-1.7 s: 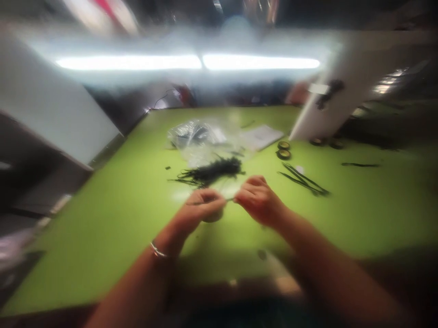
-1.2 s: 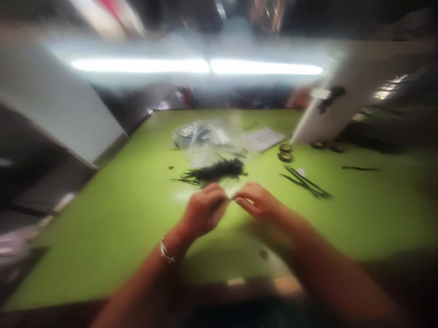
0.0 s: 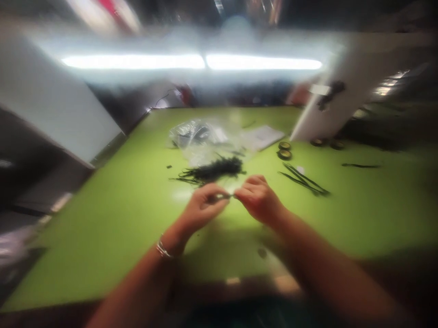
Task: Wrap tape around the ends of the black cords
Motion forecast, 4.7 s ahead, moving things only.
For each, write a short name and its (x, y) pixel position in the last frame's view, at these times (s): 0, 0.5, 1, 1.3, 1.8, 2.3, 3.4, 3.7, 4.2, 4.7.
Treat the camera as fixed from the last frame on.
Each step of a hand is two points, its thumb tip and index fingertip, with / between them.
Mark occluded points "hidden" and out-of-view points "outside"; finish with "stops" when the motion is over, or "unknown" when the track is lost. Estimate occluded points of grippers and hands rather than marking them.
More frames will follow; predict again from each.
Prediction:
black tape roll: (213, 200) (213, 201) (212, 210) (213, 208) (212, 201) (214, 202) (216, 202) (211, 199) (209, 200) (219, 210)
left hand: (229, 202)/(229, 196) (226, 199)/(225, 201) (225, 201)/(222, 203) (225, 195)/(222, 201) (225, 200)/(229, 195) (226, 198)/(227, 201) (227, 200)/(228, 201) (225, 200)/(227, 196) (227, 197)/(227, 199) (229, 203)/(233, 198)
right hand: (237, 194)/(236, 198) (231, 200)/(231, 201) (237, 196)/(235, 200) (235, 196)/(233, 197) (233, 197)/(233, 201) (232, 196)/(230, 201) (232, 200)/(235, 211) (234, 196)/(233, 198) (232, 198)/(227, 196) (232, 194)/(237, 205)

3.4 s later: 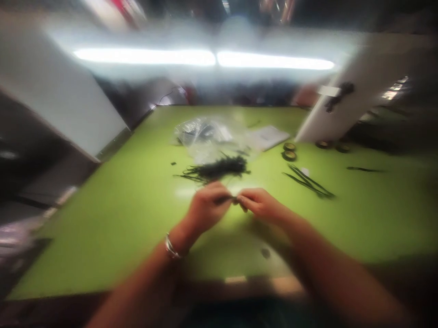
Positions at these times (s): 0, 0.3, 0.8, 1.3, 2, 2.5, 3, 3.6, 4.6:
black tape roll: (221, 200) (217, 196) (215, 198) (224, 208) (217, 247) (208, 298) (187, 290) (240, 259) (302, 233)
black cord: (235, 200) (235, 195) (234, 195) (236, 193) (284, 286) (370, 239) (358, 230) (333, 170) hidden
left hand: (232, 198)/(234, 200) (231, 199)/(232, 195) (232, 196)/(232, 198) (235, 201)/(238, 196) (271, 314)/(274, 327) (237, 306)/(229, 313) (199, 273)/(198, 264) (254, 239)/(246, 241) (303, 227)/(305, 209)
right hand: (238, 199)/(240, 210) (240, 195)/(238, 197) (237, 197)/(232, 195) (238, 193)/(243, 204) outside (380, 249)/(353, 246) (354, 233)/(340, 234) (329, 159)/(325, 156) (310, 226)/(311, 232)

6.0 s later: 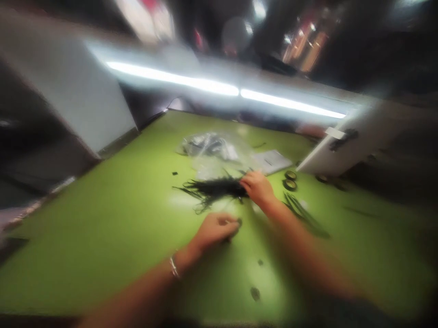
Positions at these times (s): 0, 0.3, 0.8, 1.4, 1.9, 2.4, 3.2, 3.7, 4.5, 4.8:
black cord: (236, 187) (234, 197) (224, 213) (228, 214) (227, 214) (229, 215) (228, 217) (229, 218) (231, 218) (233, 218)
left hand: (240, 224)/(238, 229) (236, 215)/(234, 221) (237, 219)/(233, 222) (234, 214)/(232, 224) (237, 212)/(235, 220) (236, 214)/(232, 230) (239, 219)/(235, 219) (236, 217)/(229, 225) (241, 226)/(242, 213) (238, 226)/(239, 230)
right hand: (240, 182)/(240, 185) (247, 200)/(246, 204) (239, 217)/(239, 221) (240, 218)/(240, 223) (251, 206)/(247, 206) (242, 219)/(237, 222) (239, 217)/(239, 223) (241, 225)/(236, 227) (243, 218)/(244, 225) (244, 220)/(242, 224)

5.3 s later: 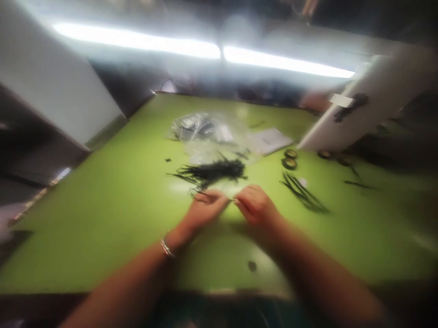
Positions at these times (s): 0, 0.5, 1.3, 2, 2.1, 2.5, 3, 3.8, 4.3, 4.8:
black tape roll: (222, 217) (223, 217) (219, 206) (217, 205) (217, 205) (215, 205) (211, 201) (210, 199) (213, 202) (212, 203)
left hand: (229, 199)/(227, 206) (233, 201)/(232, 207) (234, 210)/(237, 203) (231, 201)/(224, 210) (231, 202)/(227, 209) (230, 206)/(232, 203) (230, 202)/(226, 206) (226, 199)/(223, 203) (229, 203)/(229, 201) (227, 202)/(228, 203)
right hand: (235, 202)/(235, 204) (237, 202)/(240, 207) (235, 204)/(244, 217) (234, 204)/(233, 204) (233, 206)/(231, 207) (238, 202)/(237, 208) (236, 203)/(236, 201) (236, 203)/(234, 198) (241, 199)/(241, 202) (232, 205)/(232, 203)

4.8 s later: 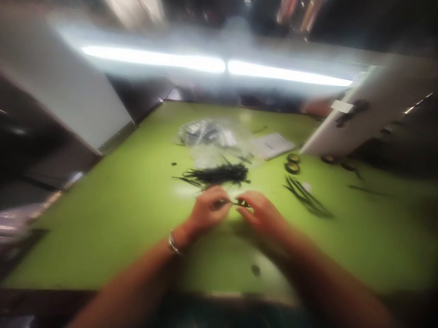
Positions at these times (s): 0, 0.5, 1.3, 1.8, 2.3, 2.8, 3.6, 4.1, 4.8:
black tape roll: (217, 205) (220, 211) (219, 206) (218, 204) (224, 206) (219, 218) (221, 209) (221, 216) (222, 214)
black cord: (235, 203) (237, 203) (237, 204) (235, 203) (240, 202) (239, 202) (238, 202) (236, 203) (246, 217)
left hand: (231, 204)/(232, 206) (233, 208)/(233, 206) (231, 208)/(236, 202) (233, 204)/(232, 206) (237, 215)/(239, 195) (236, 205)/(232, 209) (232, 209)/(235, 205) (237, 204)/(233, 209) (242, 221)/(240, 225)
right hand: (236, 208)/(236, 206) (246, 203)/(244, 205) (243, 205)/(242, 209) (241, 205)/(240, 207) (242, 203)/(246, 212) (244, 204)/(241, 204) (242, 203)/(242, 212) (239, 206)/(242, 218) (246, 220)/(251, 229)

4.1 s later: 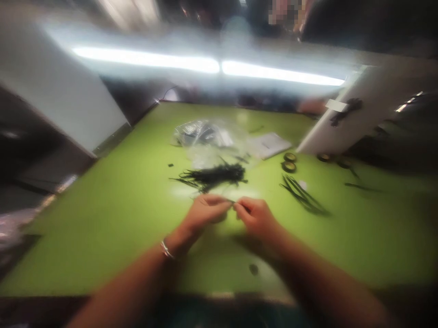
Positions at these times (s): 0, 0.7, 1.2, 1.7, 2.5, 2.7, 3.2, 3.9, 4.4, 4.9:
black tape roll: (218, 216) (219, 215) (228, 233) (239, 255) (213, 221) (218, 222) (220, 229) (215, 231) (211, 223) (210, 225)
black cord: (233, 203) (243, 217) (287, 245) (348, 284) (295, 206) stops
black cord: hidden hidden hidden hidden hidden hidden hidden (221, 173) (228, 185) (214, 202)
left hand: (234, 204)/(230, 209) (239, 221)/(237, 225) unknown
right hand: (236, 206)/(239, 218) (243, 220)/(248, 229) outside (331, 285)/(314, 283) (260, 205)/(257, 199) (229, 223)/(228, 227) (233, 218)/(238, 226) (227, 171)/(224, 175) (240, 191)/(239, 194) (231, 209)/(225, 210)

